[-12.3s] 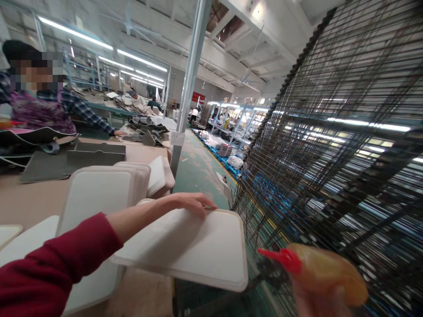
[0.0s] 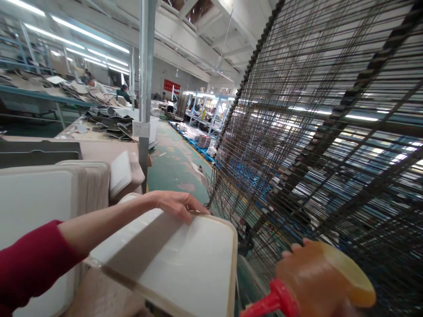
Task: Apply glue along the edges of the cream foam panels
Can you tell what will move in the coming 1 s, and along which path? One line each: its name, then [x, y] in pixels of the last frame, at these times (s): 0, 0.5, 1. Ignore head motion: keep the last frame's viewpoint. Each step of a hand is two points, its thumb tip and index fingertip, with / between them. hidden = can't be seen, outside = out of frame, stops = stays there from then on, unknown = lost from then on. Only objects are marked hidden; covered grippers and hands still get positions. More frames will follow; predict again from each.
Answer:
cream foam panel with rounded corners: [171, 257] [166, 243] [171, 253]
amber glue bottle with red nozzle: [317, 282] [318, 276] [318, 271]
left hand: [188, 223]/[211, 221] [185, 207]/[199, 197] [185, 213]/[199, 201]

